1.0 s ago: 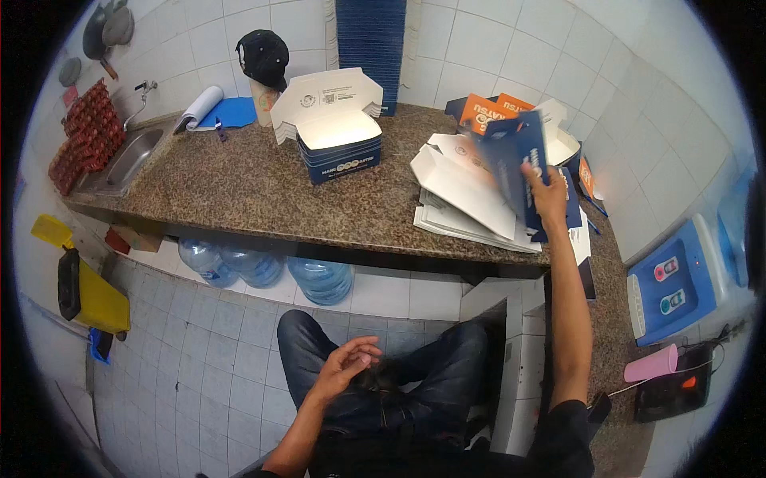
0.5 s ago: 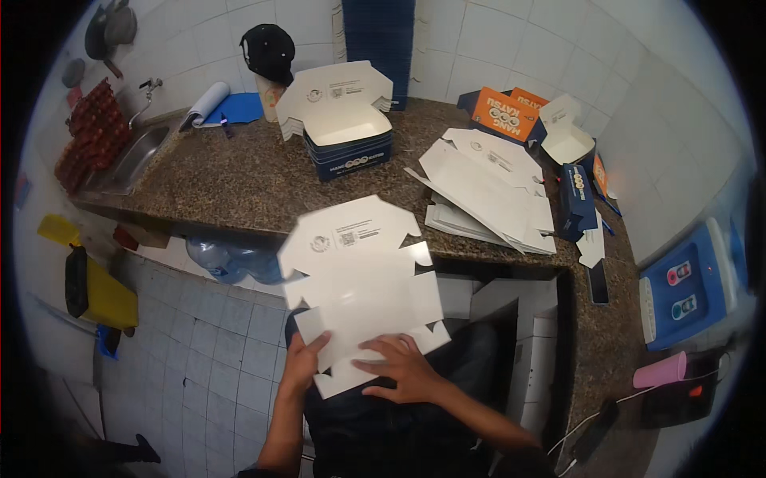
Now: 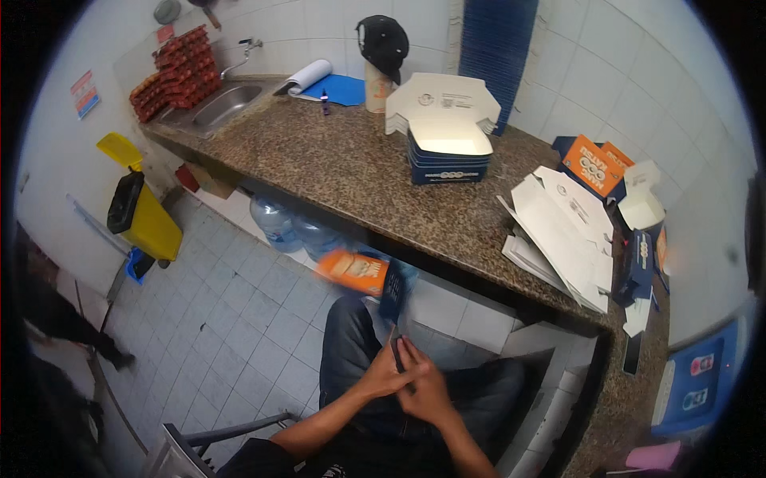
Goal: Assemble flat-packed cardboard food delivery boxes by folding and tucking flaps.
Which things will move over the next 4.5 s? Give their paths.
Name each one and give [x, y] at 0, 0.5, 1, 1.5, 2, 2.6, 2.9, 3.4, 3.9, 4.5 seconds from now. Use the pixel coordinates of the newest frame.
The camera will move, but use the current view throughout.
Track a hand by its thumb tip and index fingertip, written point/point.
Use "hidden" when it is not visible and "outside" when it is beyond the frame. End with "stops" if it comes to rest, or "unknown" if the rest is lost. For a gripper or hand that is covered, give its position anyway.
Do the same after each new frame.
navy, orange and white cardboard food box: [387, 299] [373, 314] [376, 315] [420, 332] [405, 358] [433, 336] [427, 387] [442, 391] [468, 362] [449, 327]
left hand: [416, 355]/[392, 320] [392, 319]/[393, 318] [394, 325]/[403, 329] [393, 342]/[397, 344] [403, 349]/[404, 322] [380, 347]/[386, 331] [399, 396]/[398, 390] [425, 382]/[417, 393] [448, 381]/[450, 377] [443, 345]/[437, 358]
right hand: [409, 372]/[415, 346] [424, 369]/[428, 344] [408, 361]/[412, 343] [439, 339]/[435, 323] [415, 357]/[419, 351] [473, 354]/[476, 347] [447, 382]/[446, 358] [464, 385]/[463, 369] [475, 382]/[480, 372] [453, 370]/[473, 352]

